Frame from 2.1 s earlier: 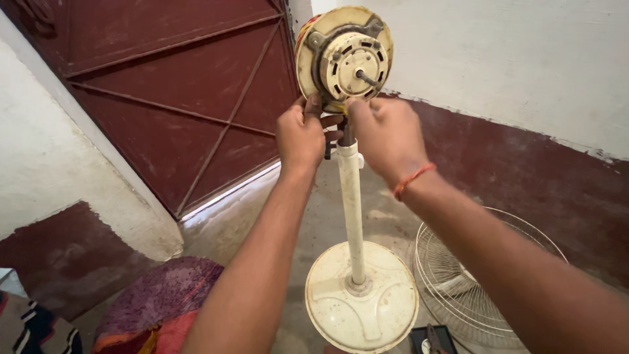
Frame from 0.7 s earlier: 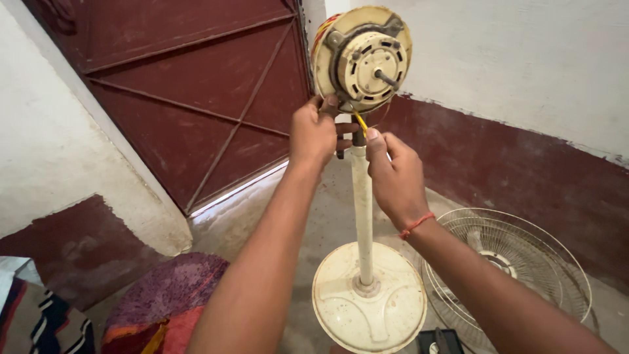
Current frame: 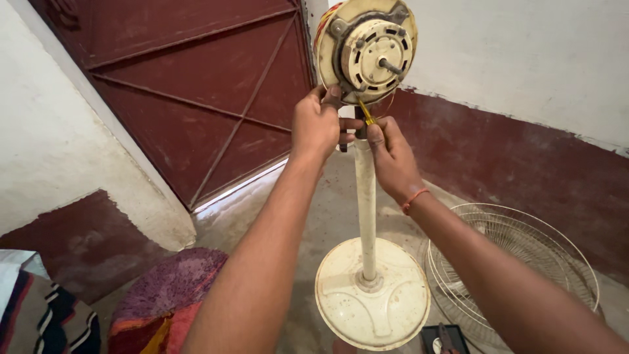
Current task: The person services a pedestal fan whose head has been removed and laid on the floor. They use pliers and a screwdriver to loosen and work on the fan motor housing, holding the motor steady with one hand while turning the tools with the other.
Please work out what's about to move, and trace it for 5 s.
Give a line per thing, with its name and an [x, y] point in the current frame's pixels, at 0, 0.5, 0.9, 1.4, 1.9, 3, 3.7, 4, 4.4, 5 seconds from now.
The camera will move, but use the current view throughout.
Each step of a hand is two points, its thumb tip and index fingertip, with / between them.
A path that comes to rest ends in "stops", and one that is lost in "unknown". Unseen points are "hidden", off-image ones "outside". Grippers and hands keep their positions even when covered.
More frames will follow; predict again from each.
yellow screwdriver: [369, 117] [365, 111] [365, 103] [366, 114] [366, 125] [374, 113] [371, 109] [365, 110] [371, 120] [367, 106]
right hand: [371, 127]/[369, 135] [371, 118]/[370, 138] [374, 102]/[371, 126] [363, 107]/[377, 131] [365, 135]/[375, 146] [375, 124]/[384, 124] [366, 114]/[388, 123] [364, 120]/[375, 131] [369, 129]/[382, 141] [366, 113]/[384, 128]

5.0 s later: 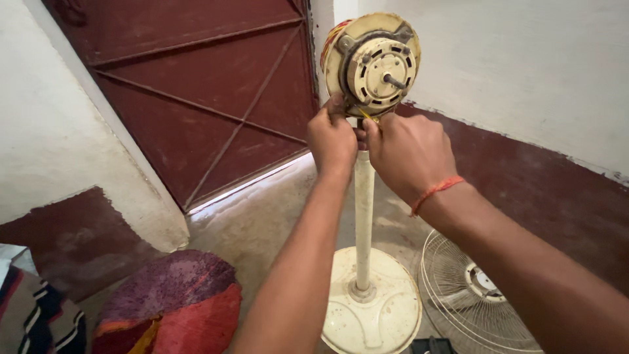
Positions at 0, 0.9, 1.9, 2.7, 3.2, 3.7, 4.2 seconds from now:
yellow screwdriver: [369, 118] [369, 118] [368, 114] [370, 120] [374, 134] [374, 132] [365, 119]
left hand: [338, 99]/[350, 100] [338, 87]/[344, 101] [337, 89]/[344, 98] [337, 91]/[338, 115] [333, 80]/[334, 100] [336, 73]/[338, 105] [340, 79]/[344, 100]
right hand: [367, 125]/[384, 140] [371, 126]/[388, 148] [371, 121]/[386, 146] [379, 124]/[387, 156] [383, 120]/[389, 158] [382, 120]/[389, 158] [371, 112]/[374, 151]

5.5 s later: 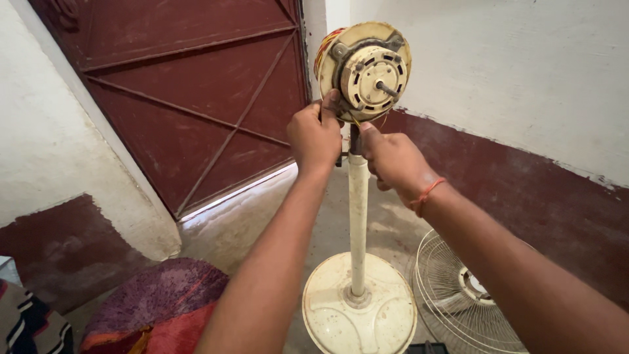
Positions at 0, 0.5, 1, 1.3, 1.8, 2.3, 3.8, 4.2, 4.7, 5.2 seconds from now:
yellow screwdriver: [358, 124] [369, 142] [358, 121] [360, 133] [365, 138] [371, 143] [401, 201] [429, 219] [443, 246] [450, 259]
small metal fasteners: hidden hidden hidden hidden hidden hidden hidden [409, 227] [420, 253] [431, 266]
left hand: [334, 90]/[334, 117] [334, 90]/[334, 116] [334, 98]/[334, 109] [334, 99]/[333, 104] [335, 97]/[338, 107] [334, 99]/[336, 109] [336, 106]/[345, 116] [292, 209]/[371, 186] [308, 234]/[384, 212] [321, 242]/[397, 222]
right hand: [366, 123]/[373, 159] [374, 129]/[381, 162] [362, 123]/[367, 136] [362, 125]/[364, 148] [368, 129]/[375, 158] [373, 132]/[380, 162] [409, 180]/[394, 195] [442, 199]/[414, 192] [456, 229]/[431, 223] [466, 241]/[436, 235]

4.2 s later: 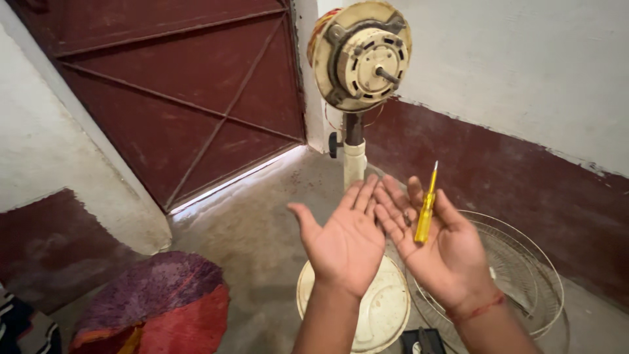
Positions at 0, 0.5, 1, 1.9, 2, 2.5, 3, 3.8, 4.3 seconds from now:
yellow screwdriver: [427, 209] [443, 236] [450, 248] [460, 335] [460, 340] outside [447, 350] [432, 343] [432, 343]
small metal fasteners: [407, 218] [418, 244] [429, 256] [445, 341] [443, 346] hidden hidden hidden hidden
left hand: [287, 202]/[367, 176] [303, 226]/[381, 203] [318, 234]/[393, 212] [362, 311]/[419, 300] [363, 320]/[419, 309] [370, 332]/[415, 329] [362, 344]/[403, 344] [380, 342]/[407, 349] [388, 337]/[411, 344]
right hand: [440, 189]/[412, 183] [453, 218]/[429, 213] [463, 230]/[434, 225] [468, 325]/[440, 314] [467, 330]/[440, 318] [458, 337]/[435, 333] outside outside outside

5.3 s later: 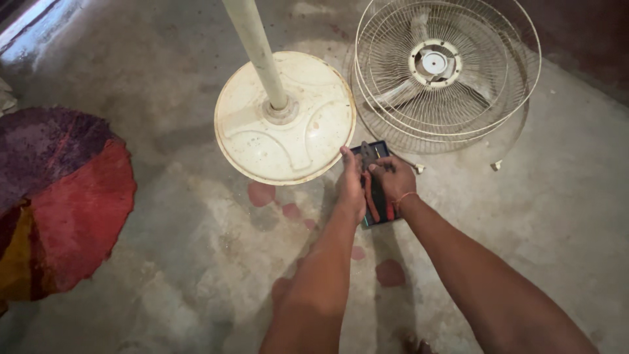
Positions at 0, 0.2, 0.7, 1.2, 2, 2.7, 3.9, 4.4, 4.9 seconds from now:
red-handled pliers: [374, 184] [376, 182] [376, 183] [377, 187] [389, 168] hidden hidden hidden hidden
left hand: [341, 152]/[365, 153] [340, 153]/[366, 154] [338, 152]/[358, 158] [340, 143]/[361, 151] [368, 103]/[399, 126] [388, 64]/[417, 86] unknown
right hand: [370, 165]/[376, 163] [370, 165]/[375, 161] [371, 167]/[374, 165] [378, 161]/[375, 162] [410, 114]/[388, 132] [393, 63]/[380, 92] unknown

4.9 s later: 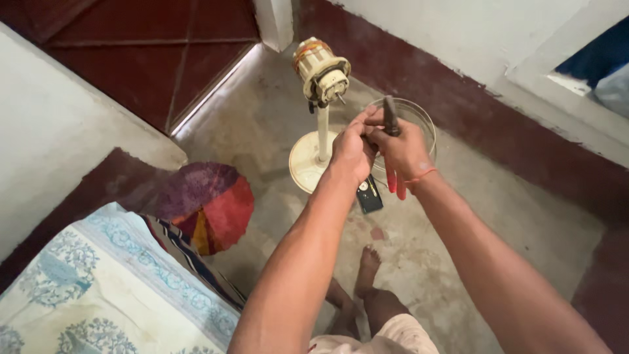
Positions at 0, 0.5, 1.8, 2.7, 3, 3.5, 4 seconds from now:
red-handled pliers: [393, 152] [385, 121] [358, 113] [331, 126] [296, 128] [317, 108] [319, 107]
left hand: [363, 120]/[374, 105] [346, 89]/[369, 83] [332, 47]/[372, 72] [330, 134]/[335, 109] [313, 116]/[319, 115] [331, 114]/[331, 107] [329, 108]/[330, 105]
right hand: [370, 131]/[368, 128] [363, 107]/[370, 106] [369, 88]/[364, 89] [363, 105]/[346, 106] [362, 110]/[350, 104] [358, 106]/[339, 95] [354, 115]/[340, 105]

